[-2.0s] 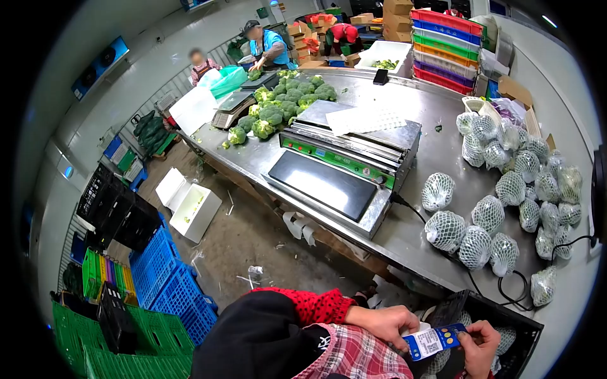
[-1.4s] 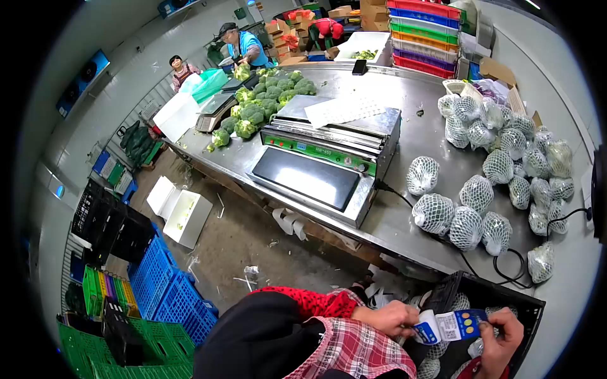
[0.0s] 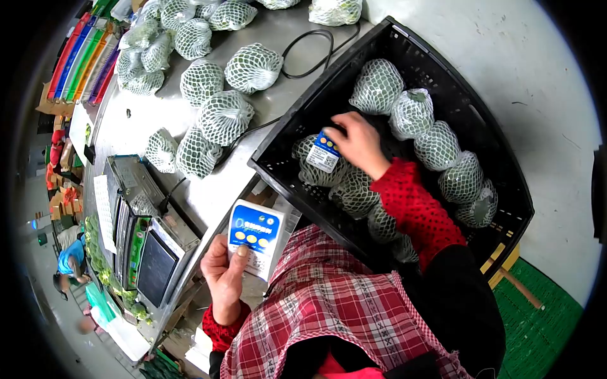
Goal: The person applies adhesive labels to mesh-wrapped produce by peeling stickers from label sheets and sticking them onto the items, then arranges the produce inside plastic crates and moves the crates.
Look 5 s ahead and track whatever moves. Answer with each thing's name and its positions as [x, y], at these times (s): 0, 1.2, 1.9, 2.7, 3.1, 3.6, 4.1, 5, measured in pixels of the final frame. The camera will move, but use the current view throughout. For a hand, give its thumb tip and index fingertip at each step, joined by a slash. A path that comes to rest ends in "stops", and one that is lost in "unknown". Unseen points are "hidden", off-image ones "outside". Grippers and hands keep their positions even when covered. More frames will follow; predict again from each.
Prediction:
strip of blue and white labels: [254, 239] [323, 246] [345, 227] [377, 234] [383, 225] [395, 251] [388, 231] [386, 227]
blue and white label: [325, 152] [320, 140] stops
blue and white label: hidden hidden hidden [410, 202] [418, 203] [431, 205] stops
left hand: [243, 246]/[242, 247] [311, 261]/[301, 268] [328, 244]/[324, 240] [359, 251]/[351, 250] [367, 244]/[364, 239] [386, 259]/[386, 253] [370, 246]/[366, 246] [367, 245]/[368, 237]
right hand: [326, 130]/[337, 119] [387, 160]/[386, 161] [370, 215]/[364, 192] [412, 204]/[416, 190] [401, 196]/[412, 178] [413, 251]/[418, 245] [435, 225]/[452, 211] [406, 228]/[408, 207]

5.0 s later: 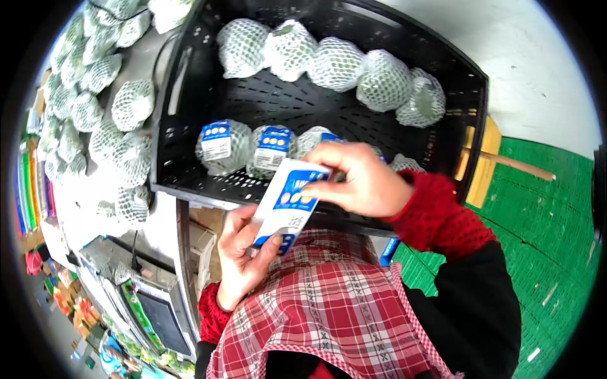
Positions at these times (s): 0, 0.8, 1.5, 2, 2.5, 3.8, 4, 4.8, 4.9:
strip of blue and white labels: [285, 208] [324, 200] [335, 221] [327, 197] [322, 189] [291, 195] [299, 211] [254, 188] [244, 195]
blue and white label: [296, 197] [408, 173] [404, 186] stops
blue and white label: hidden hidden [342, 218] [428, 101] [422, 103] stops
blue and white label: hidden hidden hidden hidden hidden [304, 180] [294, 209] [320, 71] [320, 71]
left hand: [279, 237]/[274, 229] [311, 228]/[308, 219] [330, 237]/[324, 226] [313, 230]/[313, 221] [305, 225]/[306, 211] [288, 216]/[287, 201] [304, 231]/[296, 221] [247, 223]/[246, 212] [250, 221]/[240, 207]
right hand: [308, 198]/[297, 171] [414, 170]/[424, 146] [350, 214]/[347, 200] [430, 98]/[437, 77] [365, 155]/[354, 126] [320, 190]/[307, 163] [312, 198]/[312, 182] [273, 161]/[262, 136] [262, 193]/[250, 176]

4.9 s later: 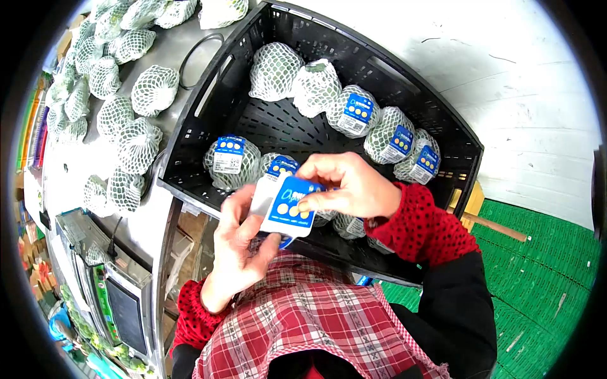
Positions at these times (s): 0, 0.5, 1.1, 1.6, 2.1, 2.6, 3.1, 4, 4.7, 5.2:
strip of blue and white labels: [280, 208] [285, 212] [257, 210] [266, 239] [225, 235] [172, 281] [154, 247] [118, 273] [148, 282] [127, 292]
blue and white label: [295, 205] [334, 99] [320, 99] [321, 111] [321, 111] [321, 111] hidden hidden hidden hidden
blue and white label: hidden hidden hidden [232, 203] [259, 85] [159, 172] hidden hidden hidden hidden
blue and white label: hidden hidden hidden hidden hidden [199, 247] [100, 170] [136, 156] stops
blue and white label: hidden hidden hidden hidden hidden hidden hidden [142, 249] [124, 215] [123, 209]
left hand: [276, 235]/[272, 219] [284, 246]/[275, 245] [257, 243]/[255, 228] [272, 261]/[265, 249] [233, 263]/[226, 251] [188, 292]/[172, 284] [161, 273]/[164, 275] [126, 285]/[122, 283] [155, 298]/[159, 302] [139, 300]/[135, 294]
right hand: [303, 209]/[293, 192] [337, 98]/[346, 93] [307, 123]/[320, 95] [261, 174]/[262, 162] [270, 98]/[273, 67] [170, 271]/[155, 254] [70, 182]/[71, 174] [112, 271]/[107, 259] [102, 234]/[86, 217] [115, 289]/[115, 277]

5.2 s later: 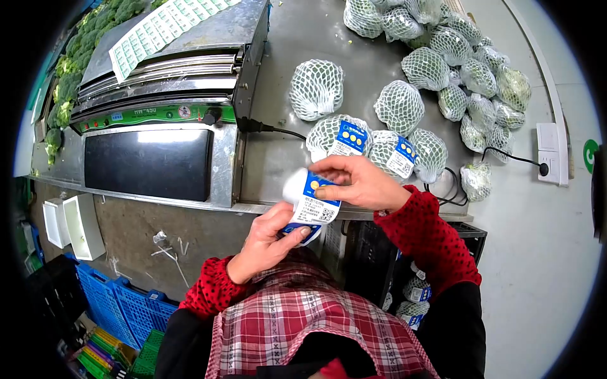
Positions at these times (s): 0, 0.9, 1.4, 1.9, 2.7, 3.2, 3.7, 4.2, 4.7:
strip of blue and white labels: [307, 208] [321, 184] [309, 167] [352, 194] [367, 165] [393, 215] [386, 200] [375, 230] [320, 236]
blue and white label: [319, 199] [312, 101] [309, 84] [308, 78] stops
blue and white label: hidden hidden hidden [380, 154] [414, 95] stops
blue and white label: hidden hidden hidden hidden hidden [449, 177] [446, 137] [446, 146] [446, 146]
left hand: [304, 230]/[305, 219] [297, 200]/[292, 203] [287, 181]/[289, 168] [367, 186]/[362, 181] [374, 167]/[381, 155] [408, 218]/[403, 214] [407, 204]/[403, 200] [377, 247]/[384, 235] [333, 241]/[331, 249]
right hand: [317, 195]/[310, 173] [295, 83]/[298, 76] [292, 96]/[292, 68] [398, 129]/[396, 125] [415, 109]/[416, 84] [460, 161]/[465, 163] [441, 128]/[458, 118] [409, 231]/[407, 216] [375, 261]/[387, 252]

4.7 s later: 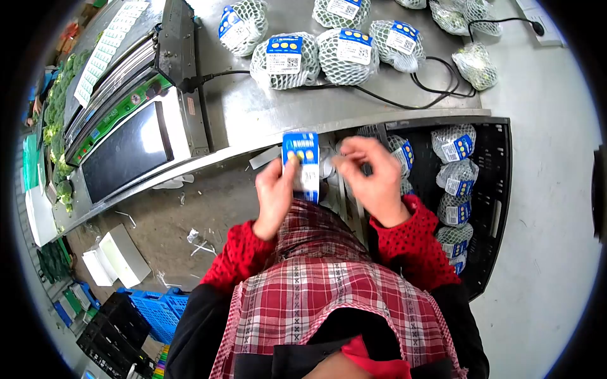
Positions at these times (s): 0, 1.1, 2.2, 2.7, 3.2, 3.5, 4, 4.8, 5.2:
strip of blue and white labels: [302, 166] [270, 134] [283, 107] [283, 107] hidden hidden hidden hidden hidden
sheet of small green stickers: [108, 49] [105, 50] [377, 83] [395, 124] [369, 133] [375, 136] [389, 137] [384, 148] [397, 152]
left hand: [293, 157]/[298, 169] [78, 77]/[71, 79] outside outside outside outside [401, 7]/[393, 8] [448, 54]/[441, 47] [466, 61]/[460, 60]
right hand: [336, 161]/[347, 144] [241, 141]/[247, 132] [541, 143]/[540, 128] [535, 179]/[528, 162] [510, 185]/[494, 180] [509, 193]/[494, 183] [501, 203]/[489, 211] [480, 198]/[486, 183] [492, 205]/[498, 199]

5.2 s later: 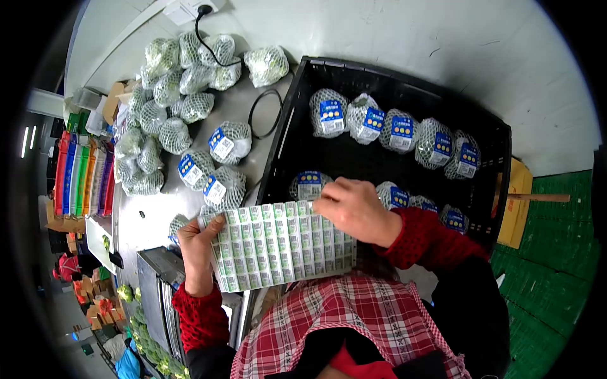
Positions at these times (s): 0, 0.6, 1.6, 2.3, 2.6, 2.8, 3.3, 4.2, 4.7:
sheet of small green stickers: [282, 244] [265, 222] [301, 219] [348, 218] [349, 205] [357, 196] [363, 199] [352, 197] [371, 202]
left hand: [220, 217]/[222, 214] [211, 205]/[214, 206] [248, 191]/[248, 194] [299, 191]/[296, 191] [295, 179]/[295, 180] [298, 177]/[299, 178] [310, 172]/[310, 170] [320, 169]/[320, 174] [333, 167]/[333, 170]
right hand: [327, 208]/[321, 205] [313, 164]/[311, 162] [372, 103]/[380, 97] [403, 109]/[407, 101] [402, 161]/[397, 155] [411, 175]/[408, 166] [432, 123]/[436, 125] [370, 177]/[366, 169] [409, 165]/[407, 161]

